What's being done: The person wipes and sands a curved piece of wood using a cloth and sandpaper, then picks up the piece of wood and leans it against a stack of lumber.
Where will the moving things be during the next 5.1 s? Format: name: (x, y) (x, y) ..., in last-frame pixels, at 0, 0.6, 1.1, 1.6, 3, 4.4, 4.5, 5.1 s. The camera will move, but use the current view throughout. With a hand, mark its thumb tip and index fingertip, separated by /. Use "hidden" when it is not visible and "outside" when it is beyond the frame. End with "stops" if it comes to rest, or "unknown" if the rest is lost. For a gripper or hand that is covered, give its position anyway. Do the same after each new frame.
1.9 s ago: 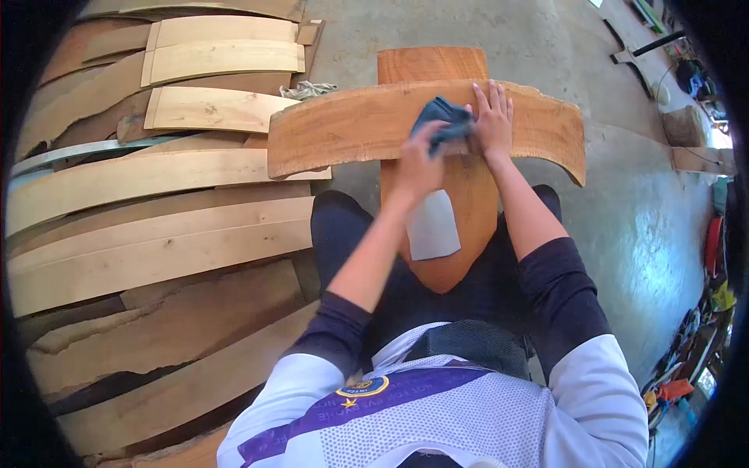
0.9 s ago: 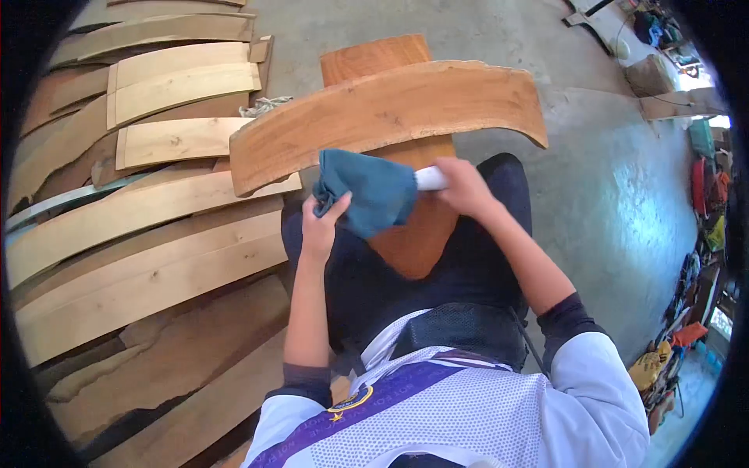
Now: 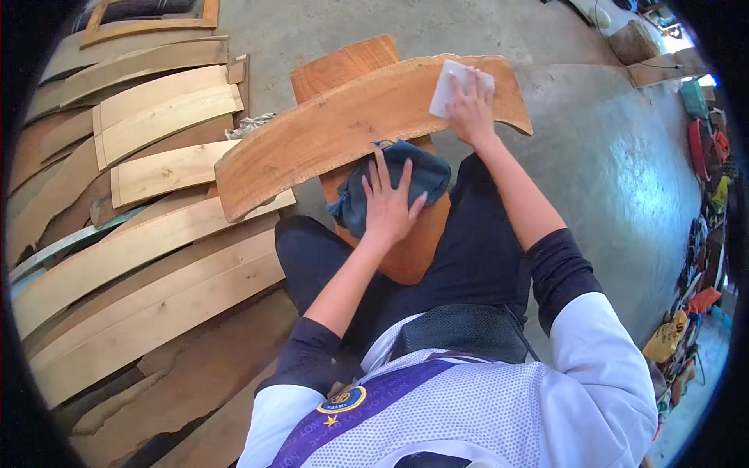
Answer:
white sandpaper sheet: (460, 91) (432, 108) (427, 108) (394, 109) (449, 121) (485, 89) (486, 78) (495, 84)
left hand: (423, 196)/(409, 161) (395, 233)/(403, 214) (366, 115)/(348, 91) stops
right hand: (448, 101)/(453, 73) (415, 118)/(411, 86) (412, 118)/(408, 88) (376, 124)/(372, 92) (442, 142)/(434, 104) (468, 85)/(488, 63) (471, 76)/(491, 56) (491, 67)/(506, 72)

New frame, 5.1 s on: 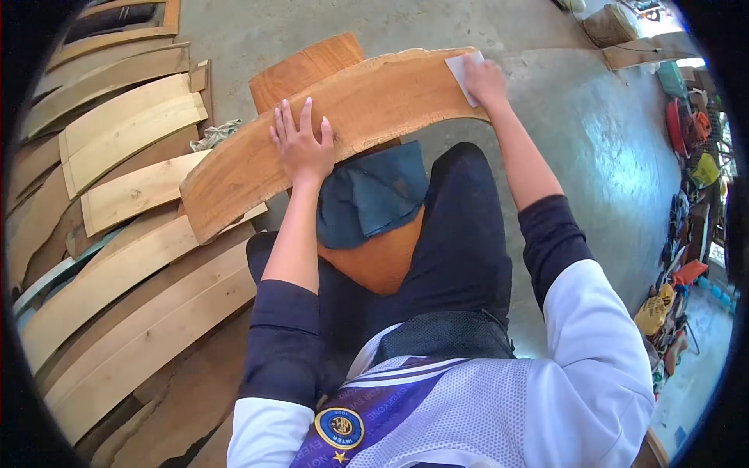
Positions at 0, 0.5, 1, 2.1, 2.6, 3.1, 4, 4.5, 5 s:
dark blue cloth: (371, 195) (371, 195) (371, 195) (376, 194) (366, 199) (376, 227) (366, 235) stops
white sandpaper sheet: (467, 77) (466, 72) (472, 86) (473, 112) (405, 127) (422, 72) (390, 100) (376, 91) (341, 102)
curved orange-brown wooden plank: (341, 115) (341, 112) (342, 110) (335, 115) (335, 115) (338, 115) (323, 127) stops
left hand: (325, 120)/(308, 98) (326, 120)/(309, 98) (326, 119)/(309, 96) (374, 182)/(362, 150) (371, 216)/(355, 193) (380, 246)/(365, 234) (276, 127)/(251, 111) unknown
right hand: (462, 60)/(479, 64) (472, 50)/(478, 67) (478, 64)/(484, 81) (495, 114)/(474, 114) (427, 113)/(417, 124) (421, 83)/(432, 55) (369, 109)/(361, 81) (353, 101)/(344, 74) (318, 114)/(306, 89)

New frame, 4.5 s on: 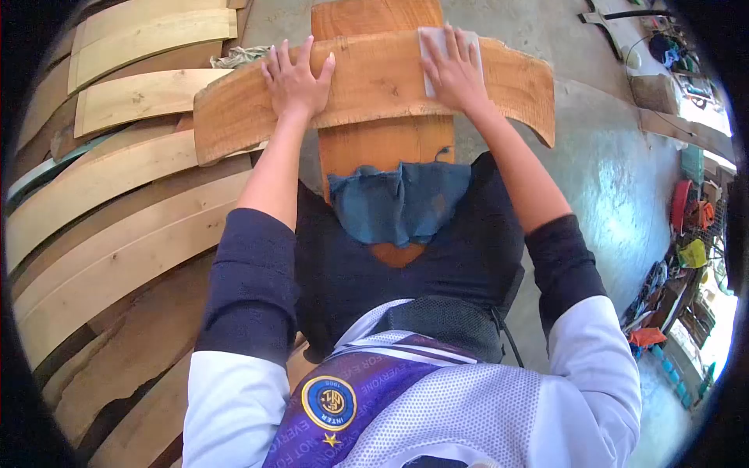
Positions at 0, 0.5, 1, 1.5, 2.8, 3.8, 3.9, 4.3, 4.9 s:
white sandpaper sheet: (451, 63) (412, 60) (399, 81) (388, 74) (364, 69) (256, 93) (240, 87) (224, 119) (219, 119)
right hand: (423, 64)/(424, 35) (383, 63)/(380, 33) (369, 86)/(367, 55) (357, 75)/(360, 42) (332, 73)/(336, 39) (414, 47)/(425, 24) stops

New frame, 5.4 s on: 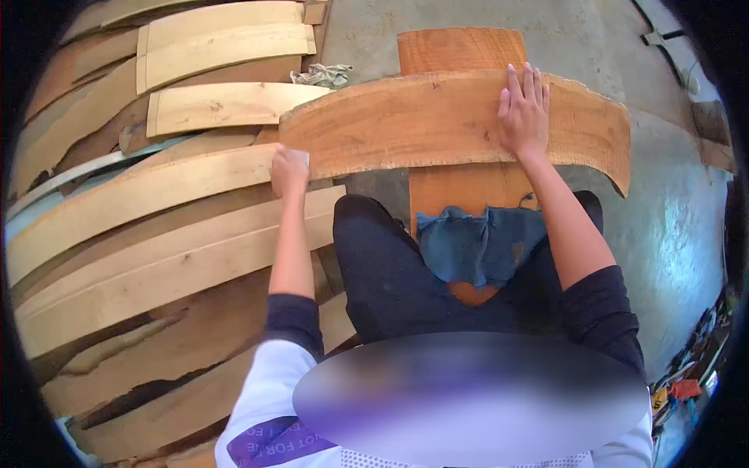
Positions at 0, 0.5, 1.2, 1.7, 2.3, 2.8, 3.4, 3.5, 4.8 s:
white sandpaper sheet: (300, 160) (297, 163) (378, 101) (335, 119) (367, 141) (415, 134) (437, 113) (443, 128) (461, 109)
curved orange-brown wooden plank: (458, 117) (453, 119) (456, 119) (463, 118) hidden hidden (467, 116) (472, 117) (476, 117)
left hand: (283, 141)/(289, 152) (279, 145)/(287, 156) (405, 73)/(394, 80) (359, 103)/(338, 85) (392, 139)/(368, 110) (446, 140)/(430, 101) (474, 118)/(450, 82) (479, 132)/(458, 92) (496, 115)/(481, 80)

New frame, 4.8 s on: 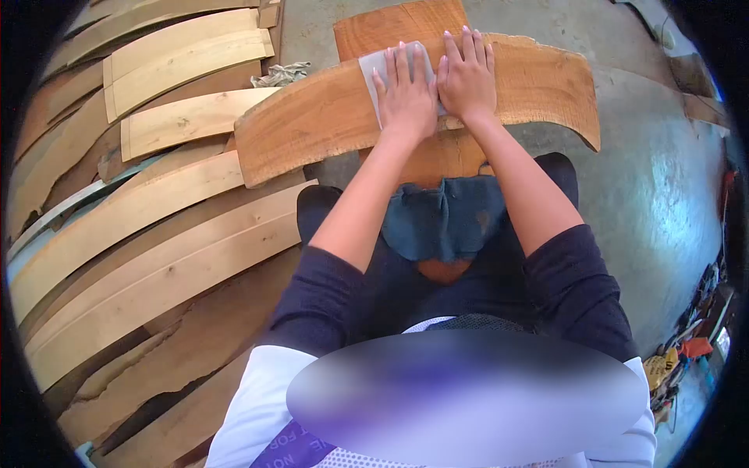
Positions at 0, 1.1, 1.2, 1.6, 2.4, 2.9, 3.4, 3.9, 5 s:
white sandpaper sheet: (399, 84) (378, 84) (380, 87) (388, 82) (395, 99) (403, 93) (394, 96) (447, 72) (466, 91)
curved orange-brown wooden plank: (417, 89) (420, 89) (419, 89) (413, 91) (417, 90) (412, 96) (405, 92) stops
left hand: (436, 83)/(416, 51) (414, 77)/(404, 46) (417, 79)/(408, 48) (422, 70)/(410, 38) (435, 87)/(422, 55) (439, 92)/(432, 58) (372, 89)/(355, 61) (352, 88)/(335, 66) (353, 88)/(333, 68)
right hand: (444, 58)/(450, 32) (445, 58)/(449, 32) (445, 58)/(449, 32) (445, 58)/(449, 31) (444, 57)/(449, 31) (443, 59)/(450, 31) (394, 89)/(391, 53) (435, 80)/(448, 40) (447, 99)/(465, 63)

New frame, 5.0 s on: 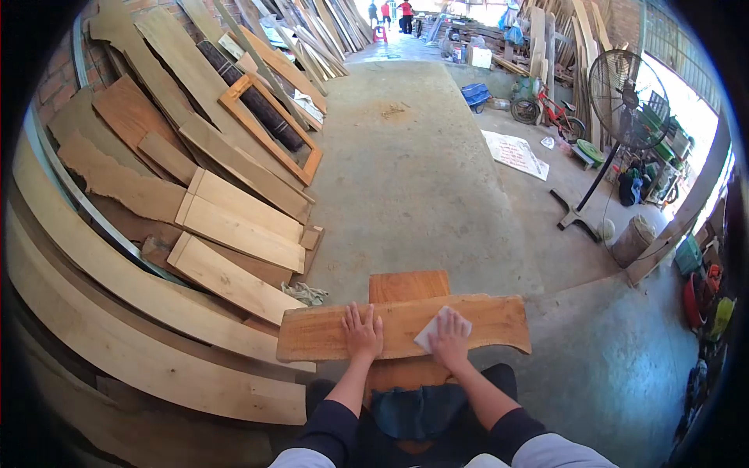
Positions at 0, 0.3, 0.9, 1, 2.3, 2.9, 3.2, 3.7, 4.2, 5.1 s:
white sandpaper sheet: (442, 330) (444, 322) (445, 326) (442, 334) (473, 319) (476, 313) (484, 315) (499, 314) (509, 318) (518, 332)
right hand: (431, 335)/(443, 313) (427, 325)/(442, 306) (432, 328)/(447, 309) (427, 337)/(441, 317) (458, 322)/(473, 303) (464, 318)/(476, 297) (473, 319)/(485, 299) (495, 318)/(508, 300) (507, 321)/(522, 307) (520, 328)/(526, 334)

